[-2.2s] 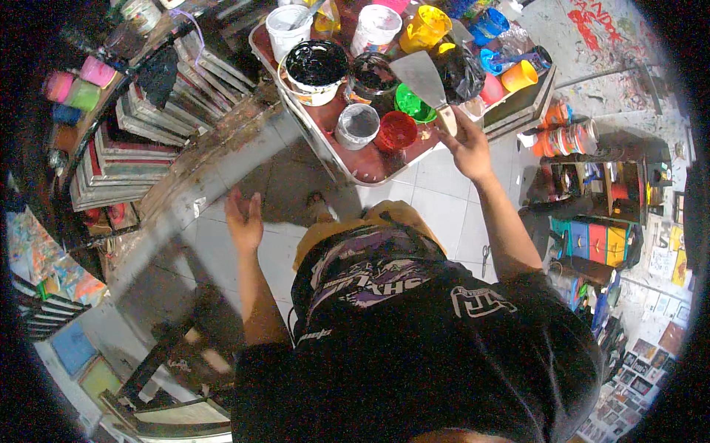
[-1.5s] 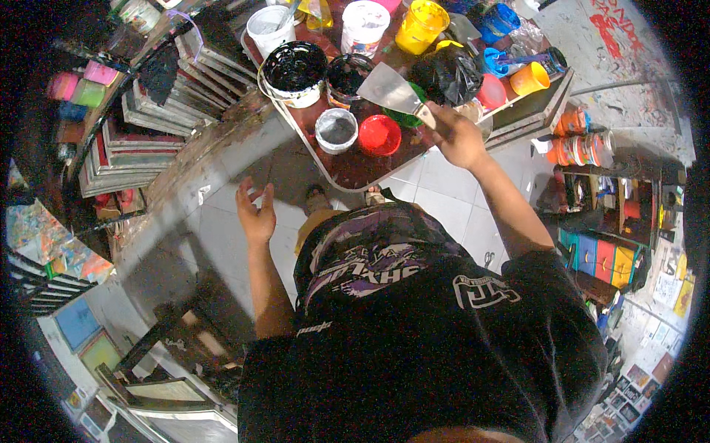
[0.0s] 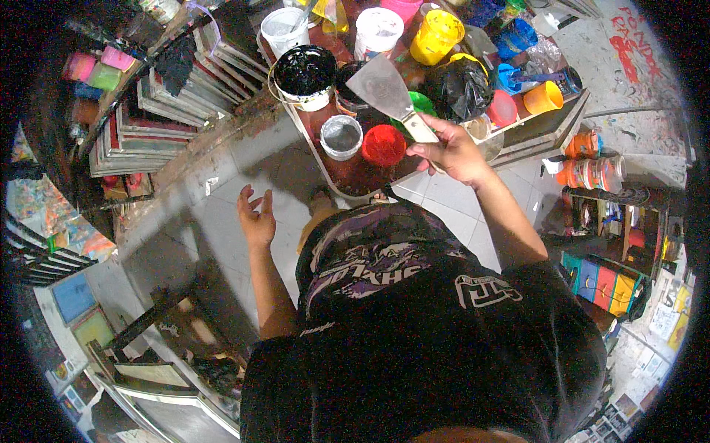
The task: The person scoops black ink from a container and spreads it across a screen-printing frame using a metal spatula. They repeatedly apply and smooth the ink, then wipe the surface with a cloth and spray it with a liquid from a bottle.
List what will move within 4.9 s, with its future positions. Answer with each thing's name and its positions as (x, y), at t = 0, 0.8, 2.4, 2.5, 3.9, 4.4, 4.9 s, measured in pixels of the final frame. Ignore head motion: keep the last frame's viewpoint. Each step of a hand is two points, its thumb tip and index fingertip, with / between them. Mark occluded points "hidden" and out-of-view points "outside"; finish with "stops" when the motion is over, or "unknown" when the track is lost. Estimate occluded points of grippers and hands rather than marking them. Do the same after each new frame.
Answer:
metal spatula with pale handle: (393, 99) (388, 99) (376, 105) (375, 105) (415, 92) (390, 88) (190, 229)
left hand: (269, 193)/(250, 186) (264, 177)/(247, 168) (266, 185)/(248, 175) (267, 185)/(248, 175) (274, 178)/(254, 167) (267, 230)/(242, 230) (281, 437)/outside
right hand: (416, 151)/(412, 121) (422, 143)/(411, 120) (409, 145)/(400, 126) (409, 144)/(400, 126) (438, 141)/(436, 116) (406, 114)/(400, 91) (236, 257)/(230, 246)

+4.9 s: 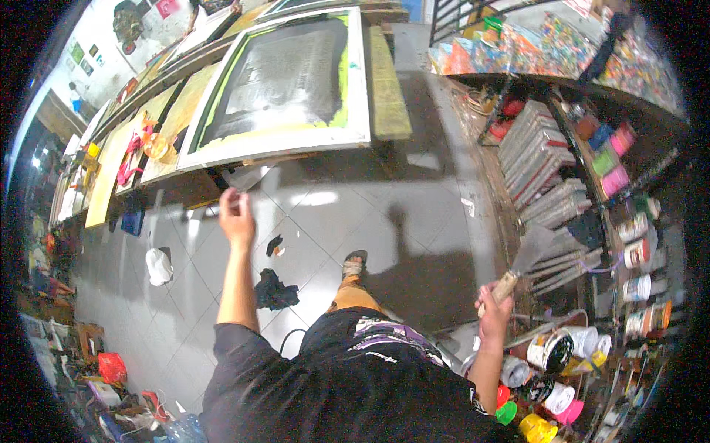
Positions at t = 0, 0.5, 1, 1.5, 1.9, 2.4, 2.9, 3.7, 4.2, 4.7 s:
metal spatula with pale handle: (521, 264) (388, 80) (378, 61) outside hidden outside outside hidden hidden outside
aluminium screen-printing frame with green mesh: (283, 86) (287, 82) (285, 81) (242, 45) (176, 28) (110, 75) (101, 71) (161, 90) (185, 91) (220, 78)
left hand: (245, 195)/(233, 187) (214, 98)/(203, 105) (208, 91)/(207, 100) (149, 141)/(156, 131) (171, 158)/(171, 154) (164, 163)/(163, 165) (167, 157)/(163, 155) (217, 266)/(227, 236) (246, 220)/(249, 219) (232, 192)/(238, 184)
right hand: (484, 288)/(491, 285) (372, 95)/(393, 85) (365, 83)/(378, 73) outside unknown

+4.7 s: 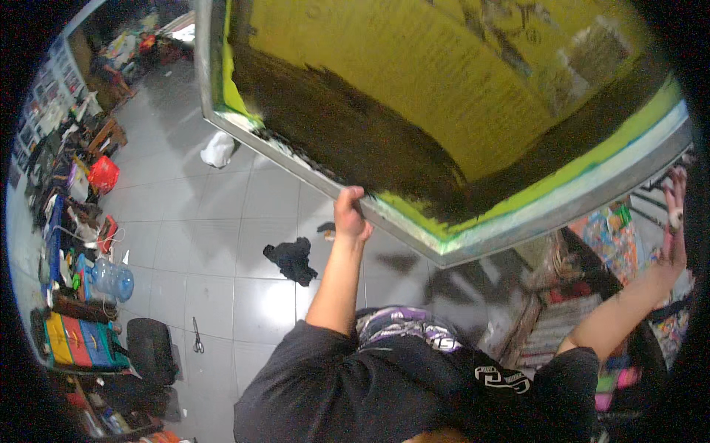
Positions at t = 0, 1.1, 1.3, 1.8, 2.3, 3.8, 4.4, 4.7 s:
metal spatula with pale handle: (676, 216) (625, 178) (604, 159) (560, 146) (559, 145) (487, 250) (473, 228) (458, 209)
aluminium screen-printing frame with green mesh: (444, 83) (488, 114) (492, 117) (470, 133) (450, 151) (414, 204) (411, 192) (409, 187)
left hand: (350, 189)/(361, 187) (345, 177)/(357, 185) (357, 171)/(367, 197) (359, 178)/(369, 208) (364, 181)/(378, 214) (308, 92)/(311, 100) (299, 84)/(305, 92) (303, 85)/(308, 91)
right hand: (676, 216)/(680, 186) (596, 165)/(612, 174) (574, 160)/(585, 169) (537, 165)/(549, 171) (533, 163)/(547, 168) (525, 275)/(519, 250) (513, 253)/(506, 230) (496, 231)/(489, 211)

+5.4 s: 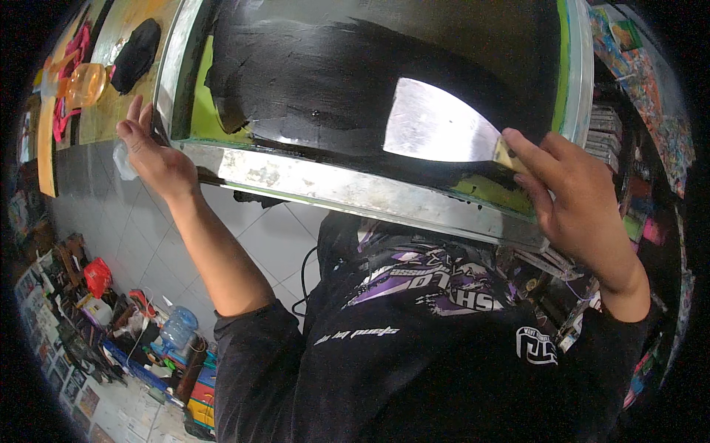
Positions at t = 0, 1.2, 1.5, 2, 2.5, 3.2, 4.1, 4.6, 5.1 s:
metal spatula with pale handle: (448, 130) (537, 77) (609, 152) (671, 279) (673, 287) (574, 155) (528, 155) (474, 143) (409, 152)
aluminium screen-printing frame with green mesh: (372, 66) (415, 65) (443, 46) (576, 115) (598, 82) (516, 40) (398, 75) stops
left hand: (115, 131)/(141, 99) (337, 191)/(329, 169) (318, 159)/(314, 127) (389, 175)/(505, 139) (432, 179)/(487, 163) (387, 189)/(399, 176) (207, 201)/(148, 167) (219, 111)/(212, 54) (197, 123)/(215, 49)
right hand: (534, 178)/(515, 135) (559, 154)/(566, 113) (600, 208)/(611, 178) (665, 296)/(682, 273) (659, 307)/(680, 282) (559, 206)/(575, 181) (542, 217)/(551, 188) (518, 195)/(525, 159) (461, 193)/(472, 159)

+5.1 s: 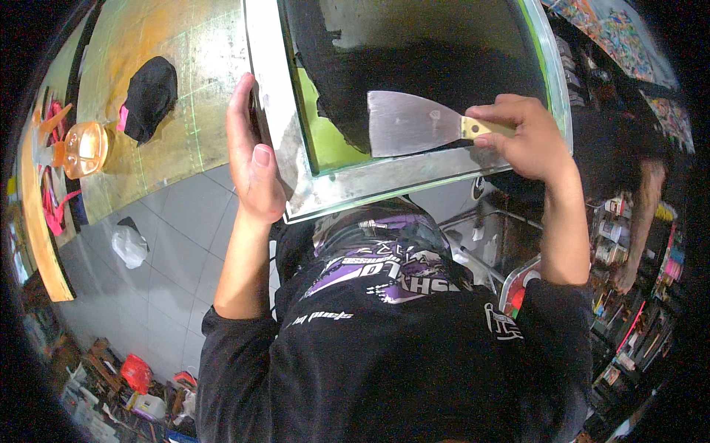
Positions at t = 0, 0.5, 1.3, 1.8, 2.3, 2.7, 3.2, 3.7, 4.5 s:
metal spatula with pale handle: (427, 125) (459, 93) (392, 117) (425, 87) (510, 107) (465, 118) (425, 124) (479, 64) (522, 124)
left hand: (263, 138)/(244, 78) (248, 151)/(246, 77) (247, 155)/(247, 80) (257, 155)/(250, 77) (244, 156)/(240, 81) (235, 157)/(239, 80) (238, 157)/(241, 79) (237, 160)/(233, 83) (258, 180)/(209, 99)
right hand: (479, 140)/(474, 113) (511, 127)/(501, 97) (449, 161)/(449, 131) (487, 129)/(483, 98) (550, 116)/(546, 101) (511, 121)/(507, 100) (473, 128)/(471, 110) (527, 80)/(522, 61) (556, 142)/(553, 113)

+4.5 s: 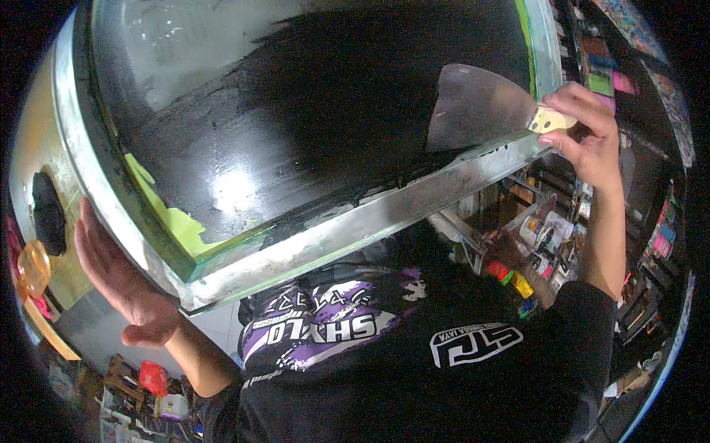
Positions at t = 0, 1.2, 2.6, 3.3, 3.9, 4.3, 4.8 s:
metal spatula with pale handle: (494, 111) (465, 121) (413, 130) (360, 157) (334, 161) (329, 156) (326, 157)
right hand: (543, 140)/(544, 98) (530, 144)/(524, 103) (488, 153)/(482, 108) (444, 170)/(433, 117) (426, 167)/(412, 118) stops

